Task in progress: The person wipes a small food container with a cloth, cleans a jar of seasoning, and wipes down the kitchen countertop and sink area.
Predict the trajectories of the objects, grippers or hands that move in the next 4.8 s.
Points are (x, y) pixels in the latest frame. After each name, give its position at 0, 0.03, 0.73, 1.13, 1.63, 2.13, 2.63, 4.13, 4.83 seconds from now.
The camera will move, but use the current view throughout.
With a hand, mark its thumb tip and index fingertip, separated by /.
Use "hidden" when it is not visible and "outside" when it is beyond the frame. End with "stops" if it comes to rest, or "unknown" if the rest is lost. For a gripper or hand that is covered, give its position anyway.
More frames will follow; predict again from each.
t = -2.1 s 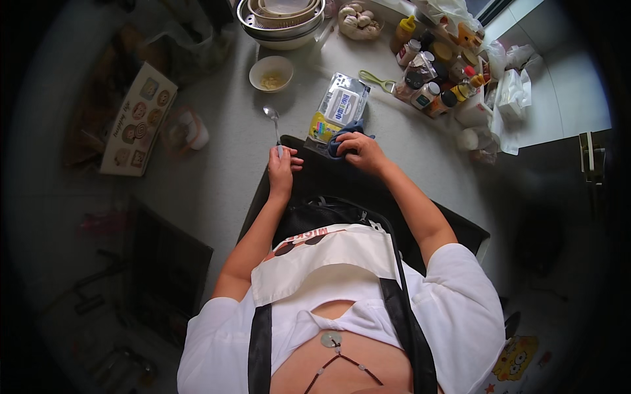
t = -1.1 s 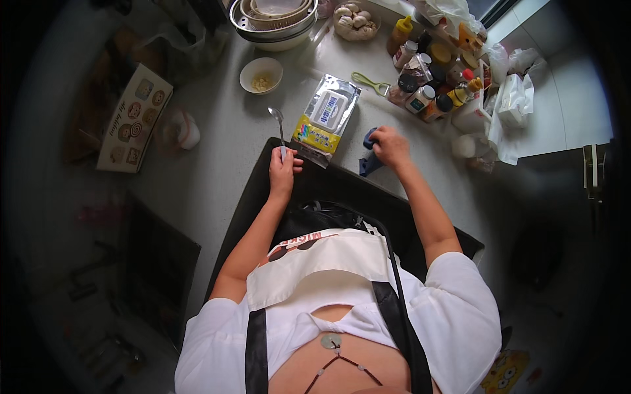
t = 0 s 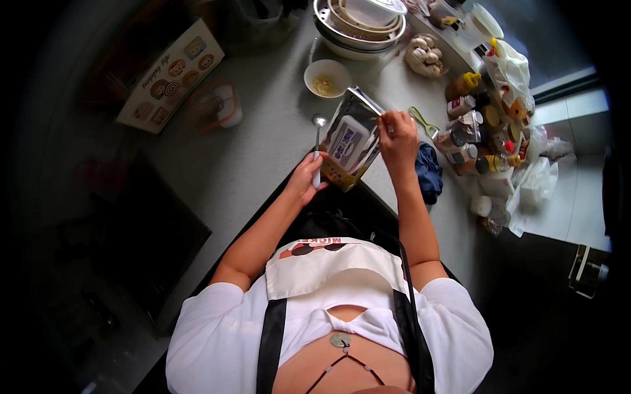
metal spoon with pale handle: (317, 144) (311, 144) (199, 140) (204, 107) (211, 105) (205, 111) stops
blue cloth: (428, 172) (428, 172) (428, 172) (428, 172) (428, 172) (428, 172) (413, 174) (396, 154) (396, 154)
pack of wet wipes: (349, 140) (341, 139) (240, 152) stops
small white bowl of chopped garlic: (326, 79) (326, 79) (326, 79) (326, 79) (326, 79) (326, 79) (326, 79) (326, 79) (309, 65)
left hand: (321, 157)/(326, 155) (313, 158)/(318, 155) (203, 159)/(201, 153) (197, 125)/(193, 119) (202, 119)/(199, 111) (278, 112)/(279, 109) (351, 130)/(353, 121) (328, 105)/(330, 110) (303, 85)/(306, 88)
right hand: (384, 118)/(389, 119) (375, 119)/(380, 121) (284, 143)/(286, 134) (312, 147)/(309, 143) (351, 148)/(346, 143) (399, 165)/(399, 159) (405, 188)/(417, 167) (406, 131)/(401, 129) (405, 124)/(399, 121)

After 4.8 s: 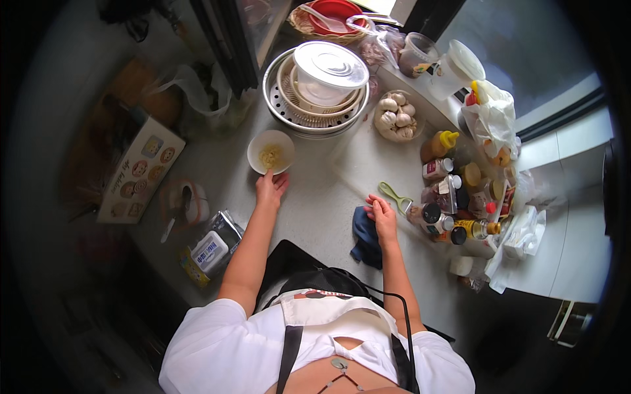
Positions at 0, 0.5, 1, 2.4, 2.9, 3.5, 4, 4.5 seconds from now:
small white bowl of chopped garlic: (271, 153) (275, 158) (290, 173) (433, 383) (443, 380) (454, 376) (461, 376) (461, 376)
left hand: (270, 169)/(275, 169) (271, 174)/(268, 169) (280, 187)/(279, 179) (426, 369)/(426, 365) (439, 368)/(437, 365) (451, 365)/(451, 361) (443, 356)/(444, 353) (422, 341)/(426, 335)
right hand: (375, 201)/(370, 196) (372, 208)/(367, 203) (373, 219)/(367, 212) (421, 385)/(425, 379) (427, 382)/(429, 381) (441, 377)/(441, 377) (444, 372)/(445, 366) (443, 353)/(446, 346)

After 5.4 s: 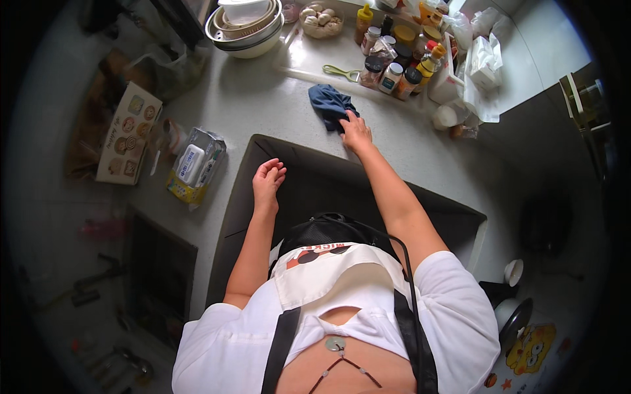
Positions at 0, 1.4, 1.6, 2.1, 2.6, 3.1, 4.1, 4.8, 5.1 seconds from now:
blue cloth: (332, 105) (498, 259) (495, 257) (466, 223) (460, 187) (374, 145) (386, 130) (285, 91) (245, 101)
left hand: (275, 167)/(277, 160) (469, 219)/(470, 217) (467, 217)/(468, 215) (443, 200)/(444, 197) (378, 180)/(379, 175) (306, 164)/(309, 158) (296, 136)/(297, 134) (248, 148)/(249, 142) (230, 158)/(232, 152)
right hand: (342, 137)/(340, 121) (490, 274)/(495, 269) (487, 265)/(501, 259) (470, 230)/(473, 219) (453, 192)/(460, 180) (367, 156)/(371, 140) (382, 131)/(386, 116) (281, 100)/(278, 83) (245, 109)/(237, 98)

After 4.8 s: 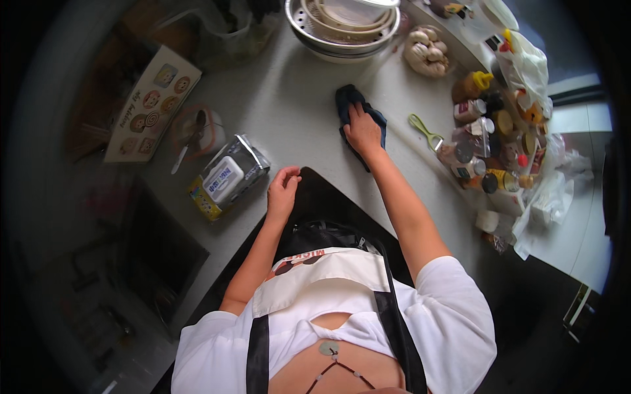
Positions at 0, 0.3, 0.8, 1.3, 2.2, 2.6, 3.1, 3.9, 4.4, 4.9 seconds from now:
blue cloth: (358, 118) (308, 108) (372, 179) (402, 200) (407, 191) (447, 221) (447, 224) (452, 225) (448, 218) (444, 220)
left hand: (296, 177)/(298, 169) (272, 180)/(275, 172) (306, 166)/(310, 159) (308, 169)/(313, 163) (328, 145)/(334, 139) (375, 154)/(380, 154) (390, 163)/(391, 164) (376, 144)/(376, 142) (383, 135)/(382, 136) (392, 131)/(388, 128)
right hand: (349, 126)/(353, 105) (304, 119)/(299, 100) (390, 184)/(387, 169) (402, 210)/(411, 197) (419, 193)/(420, 174) (457, 227)/(460, 212) (472, 212)/(473, 204) (443, 199)/(441, 194) (450, 221)/(456, 216) (437, 235)/(453, 222)

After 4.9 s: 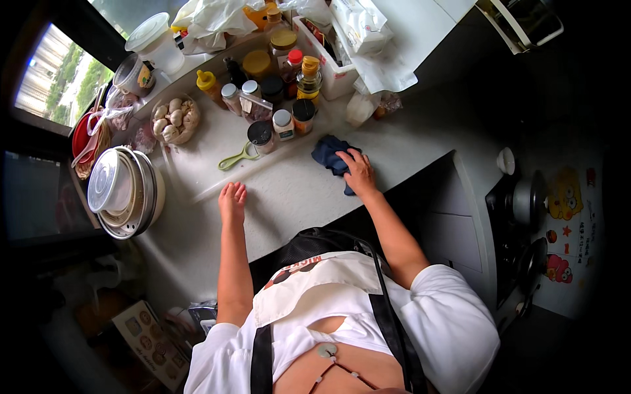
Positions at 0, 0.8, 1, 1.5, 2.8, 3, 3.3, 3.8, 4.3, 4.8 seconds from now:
blue cloth: (336, 160) (383, 145) stops
left hand: (231, 183)/(231, 182) (229, 178)/(233, 181) (224, 179)/(229, 183) (221, 175)/(225, 183) (218, 174)/(220, 180) (218, 173)/(223, 179) (220, 174)/(225, 179) (217, 174)/(222, 179) (221, 177)/(227, 183) (222, 183)/(229, 188)
right hand: (348, 172)/(341, 152) (327, 139)/(324, 142) (324, 128)/(324, 134) (319, 126)/(324, 132) (320, 121)/(325, 130) (319, 121)/(325, 130) (320, 122)/(326, 130) (320, 124)/(324, 130) (321, 123)/(325, 130) (324, 127)/(330, 136)

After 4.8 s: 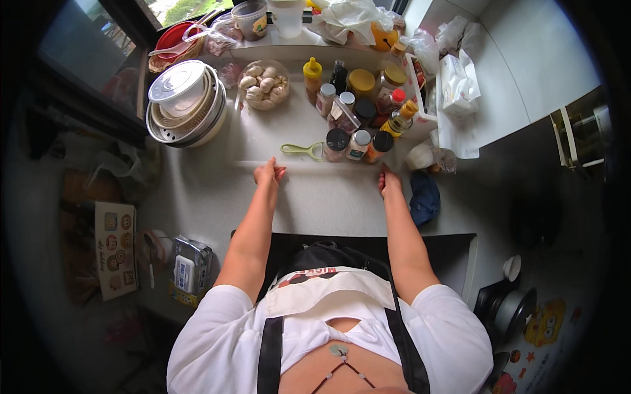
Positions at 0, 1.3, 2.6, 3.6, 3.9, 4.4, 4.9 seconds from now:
glass oil bottle with yellow cap and label: (399, 120) (401, 122) (410, 165) (403, 187) (406, 190) (400, 194) (401, 194)
left hand: (273, 157)/(276, 164) (284, 182)/(284, 176) (288, 192)/(290, 188) (382, 200)/(378, 167) (389, 194)/(388, 165) (387, 191)/(378, 169) (385, 190)/(379, 170)
right hand: (383, 161)/(383, 172) (399, 129)/(417, 121) (422, 159)/(440, 148) (389, 200)/(405, 166) (428, 201)/(436, 191) (432, 189)/(428, 188) (449, 189)/(436, 175)

